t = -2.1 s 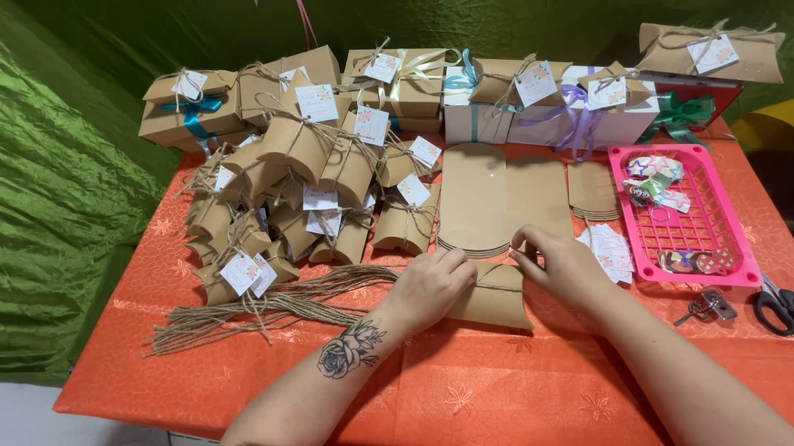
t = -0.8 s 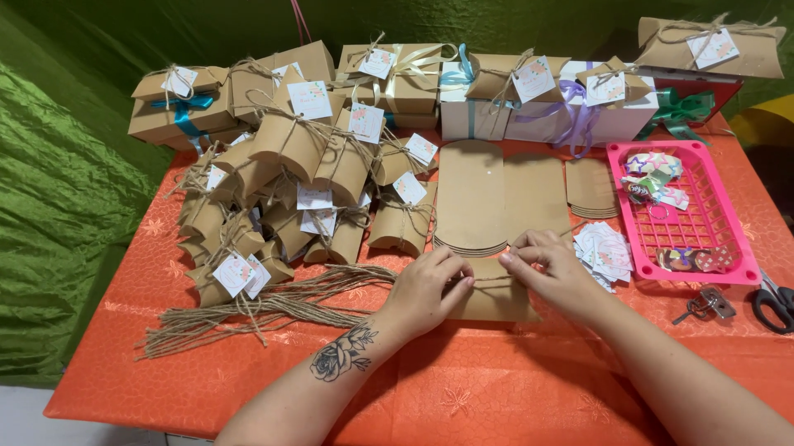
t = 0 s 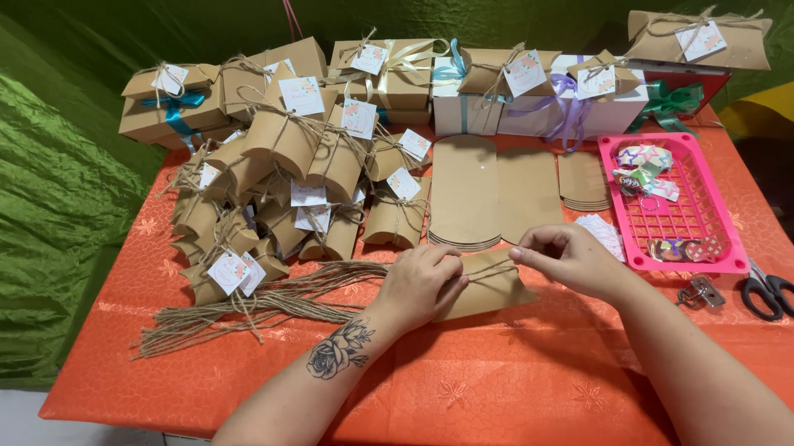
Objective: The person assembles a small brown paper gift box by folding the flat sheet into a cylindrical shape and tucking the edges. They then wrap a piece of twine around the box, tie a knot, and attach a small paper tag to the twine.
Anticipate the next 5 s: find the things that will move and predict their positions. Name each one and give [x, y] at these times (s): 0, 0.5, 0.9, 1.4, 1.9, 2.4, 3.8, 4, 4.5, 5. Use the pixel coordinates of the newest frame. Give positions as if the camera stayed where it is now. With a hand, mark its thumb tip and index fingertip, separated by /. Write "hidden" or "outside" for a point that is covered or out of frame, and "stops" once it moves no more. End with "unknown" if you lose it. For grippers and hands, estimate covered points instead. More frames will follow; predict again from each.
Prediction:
piece of jute twine: [489, 270] [485, 273] [481, 275] [479, 281] [505, 278] [533, 271] [518, 277] stops
small white floral paper tag: hidden hidden hidden hidden hidden hidden hidden [577, 206] [549, 197] [573, 136]
left hand: [462, 276]/[453, 275] [463, 292]/[463, 259] [460, 289]/[452, 276] [454, 294]/[445, 281] [460, 285]/[447, 282] [539, 256]/[546, 215] [498, 215]/[514, 207] [499, 201]/[518, 205] [487, 197]/[505, 211] [492, 194]/[510, 180]
right hand: [513, 253]/[520, 269] [530, 267]/[517, 252] [526, 274]/[510, 252] [523, 276]/[508, 263] [588, 239]/[569, 249] [558, 242]/[541, 245] [577, 247]/[591, 245] [589, 209]/[589, 209] [564, 206]/[559, 205] [573, 154]/[572, 145]

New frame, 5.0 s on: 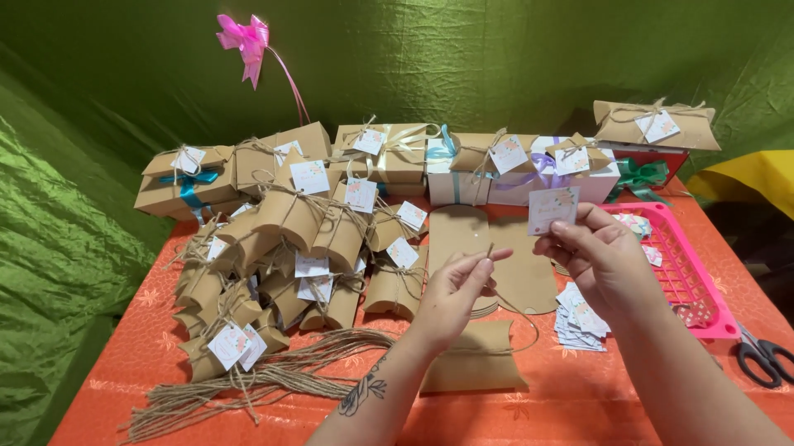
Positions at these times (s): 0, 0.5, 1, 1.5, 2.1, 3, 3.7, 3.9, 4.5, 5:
piece of jute twine: [514, 347] [516, 339] [511, 338] [508, 339] [513, 341] [511, 343] [512, 342] [516, 343] [531, 273] [535, 296]
small white floral paper tag: [553, 211] [523, 271] [517, 281] [518, 260] [518, 281] [522, 281] [526, 264] [527, 281] [530, 323] [520, 340]
left hand: [484, 263]/[500, 250] [484, 264]/[482, 257] [490, 271]/[494, 271] [483, 262]/[483, 260] [497, 276]/[499, 268] [500, 279]/[498, 270] [499, 278]/[505, 274] [503, 283]/[507, 284] [510, 320]/[505, 322] [493, 329]/[496, 337]
right hand: [555, 227]/[554, 218] [553, 259]/[536, 267] [542, 260]/[528, 274] [522, 260]/[536, 236] [543, 273]/[516, 270] [524, 277]/[516, 268] [513, 269]/[512, 265] [521, 264]/[518, 262] [564, 218]/[563, 228] [584, 208]/[586, 216]

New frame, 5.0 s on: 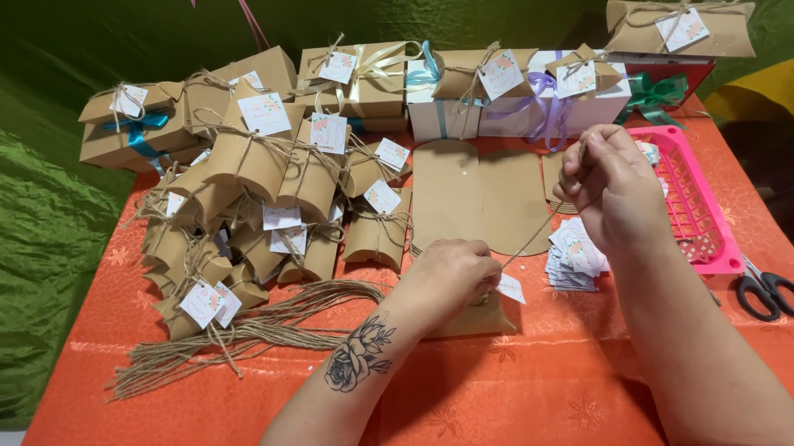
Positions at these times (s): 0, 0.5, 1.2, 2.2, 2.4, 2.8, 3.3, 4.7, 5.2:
brown paper pillow box: [469, 315] [460, 304] [460, 304] [459, 300] [461, 290] [462, 292] [458, 302] [463, 294] [464, 288]
piece of jute twine: [527, 243] [479, 298] [464, 299] [461, 284] [463, 284] [464, 287] [463, 294] [468, 286] [467, 278]
small white floral paper tag: [510, 289] [504, 291] [504, 291] [503, 274] [507, 273] [515, 291] [515, 306] [495, 303] [492, 296]
left hand: [481, 279]/[484, 287] [450, 277]/[456, 262] [410, 300]/[417, 283] [431, 277]/[428, 280] [432, 281]/[427, 282] [438, 283]/[433, 282] [438, 287]/[434, 291] [448, 284]/[443, 288] [448, 278]/[441, 277]
right hand: [589, 139]/[591, 149] [537, 172]/[535, 176] [529, 211]/[519, 195] [501, 276]/[500, 285] [500, 280]/[494, 283] [499, 287]/[498, 284] [498, 293]/[503, 299] [497, 284]/[499, 280] [495, 284]/[491, 251]

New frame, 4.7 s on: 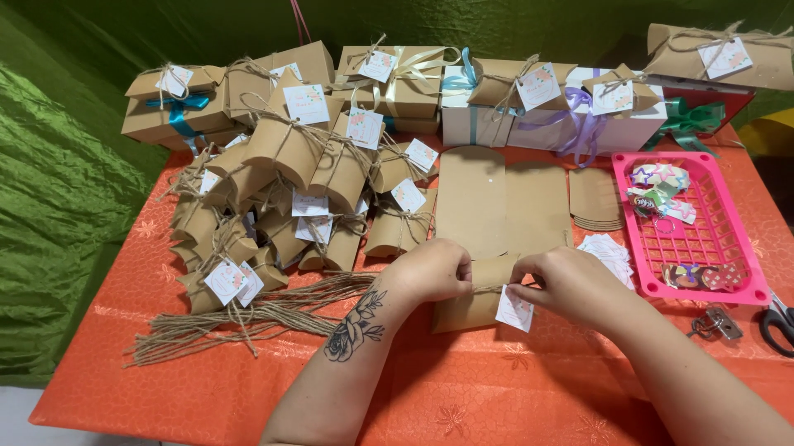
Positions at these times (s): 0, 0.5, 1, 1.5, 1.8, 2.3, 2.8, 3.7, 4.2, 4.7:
piece of jute twine: [486, 290] [487, 282] [487, 285] [518, 280] [499, 263] [500, 266] [494, 266] [491, 270] [496, 278] [495, 277]
left hand: [467, 286]/[461, 289] [467, 280]/[460, 279] [471, 281]/[469, 279] [499, 299]/[470, 283] [504, 299]/[474, 278] [502, 268]/[505, 267] [483, 280]/[478, 276] [475, 287]/[476, 281] [492, 291]/[494, 281] [489, 294]/[482, 291]
right hand: [516, 290]/[518, 287] [515, 289]/[513, 257] [518, 287]/[517, 274] [545, 264]/[556, 286] [521, 251]/[500, 256] [502, 291]/[504, 299] [500, 264]/[513, 299] [498, 266]/[494, 279] [499, 263]/[492, 272] [506, 266]/[495, 261]

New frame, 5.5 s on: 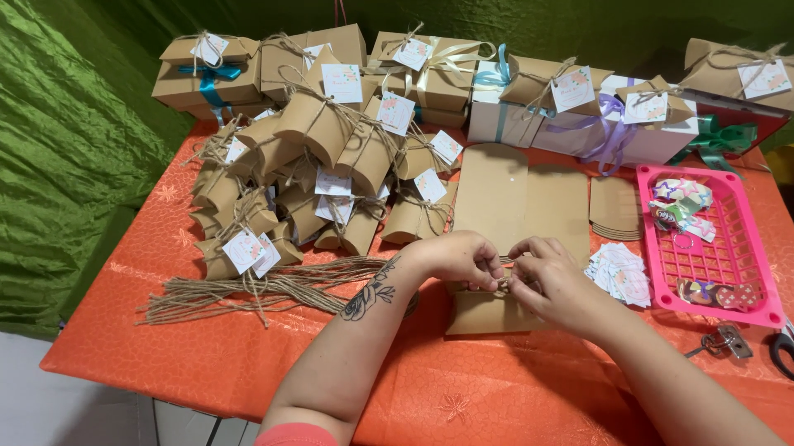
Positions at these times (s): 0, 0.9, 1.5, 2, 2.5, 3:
small white floral paper tag: hidden [509, 305] [517, 304] [521, 304] [529, 292] [525, 283]
left hand: [493, 290]/[496, 283] [475, 268]/[478, 267] [475, 264]/[478, 263] [474, 262]/[474, 260] [485, 292]/[493, 274] [511, 308]/[495, 287]
right hand: [509, 283]/[526, 290] [502, 315]/[511, 318] [523, 320]/[542, 326] [523, 329]/[543, 332] [537, 281]/[536, 277] [524, 275]/[524, 261]

